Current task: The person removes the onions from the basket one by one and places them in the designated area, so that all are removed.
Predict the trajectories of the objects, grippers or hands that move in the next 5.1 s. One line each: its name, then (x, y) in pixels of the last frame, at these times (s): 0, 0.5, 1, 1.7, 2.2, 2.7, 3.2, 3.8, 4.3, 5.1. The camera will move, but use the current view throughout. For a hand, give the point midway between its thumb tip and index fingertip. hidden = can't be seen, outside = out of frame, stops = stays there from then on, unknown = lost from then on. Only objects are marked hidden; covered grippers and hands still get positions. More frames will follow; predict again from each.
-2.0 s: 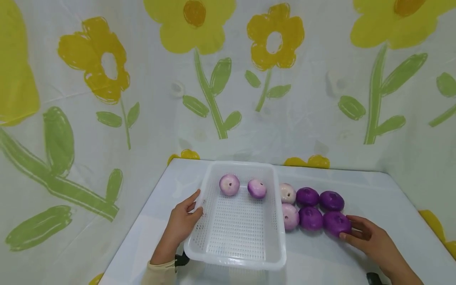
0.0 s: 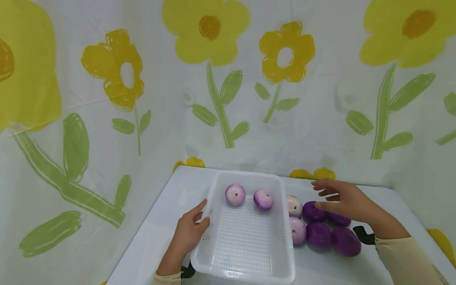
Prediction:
pale purple onion: (235, 195) (235, 195) (235, 195) (235, 197) (234, 201) (234, 202) (234, 203) (244, 201) (272, 202) (313, 230)
right hand: (313, 196) (263, 187) (241, 193) (232, 196) (230, 201) (228, 203) (231, 204) (242, 201) (273, 203) (316, 231)

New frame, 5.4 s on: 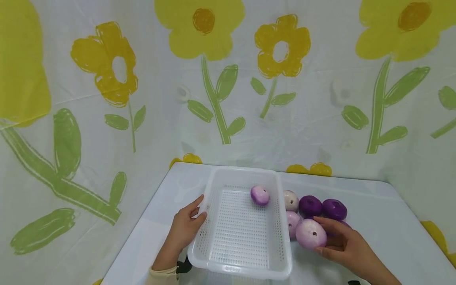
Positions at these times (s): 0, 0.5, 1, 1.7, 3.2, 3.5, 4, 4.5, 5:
pale purple onion: (311, 234) (305, 243) (303, 248) (303, 250) stops
right hand: (315, 235) (309, 244) (307, 249) (305, 250) (319, 242) (320, 240) (313, 225) (288, 200) (265, 190)

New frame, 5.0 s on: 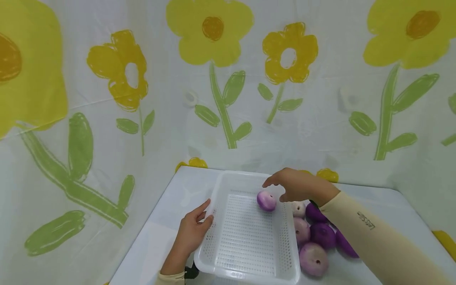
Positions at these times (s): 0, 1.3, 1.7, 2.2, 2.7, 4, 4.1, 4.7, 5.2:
pale onion with a purple side: (266, 201) (266, 204) (266, 205) (265, 204) (265, 197) (326, 223) (332, 228) (349, 247) (348, 257)
right hand: (272, 195) (259, 202) (262, 204) (261, 206) (262, 199) (327, 224) (334, 227) (352, 246) (351, 256)

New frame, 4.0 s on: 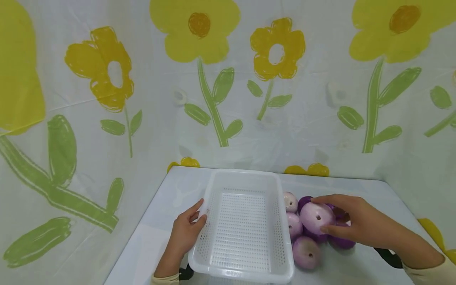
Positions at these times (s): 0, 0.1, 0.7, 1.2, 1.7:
pale onion with a purple side: (316, 218) (323, 222) (340, 240) (339, 249) (337, 253)
right hand: (318, 218) (324, 221) (342, 238) (341, 248) (339, 253)

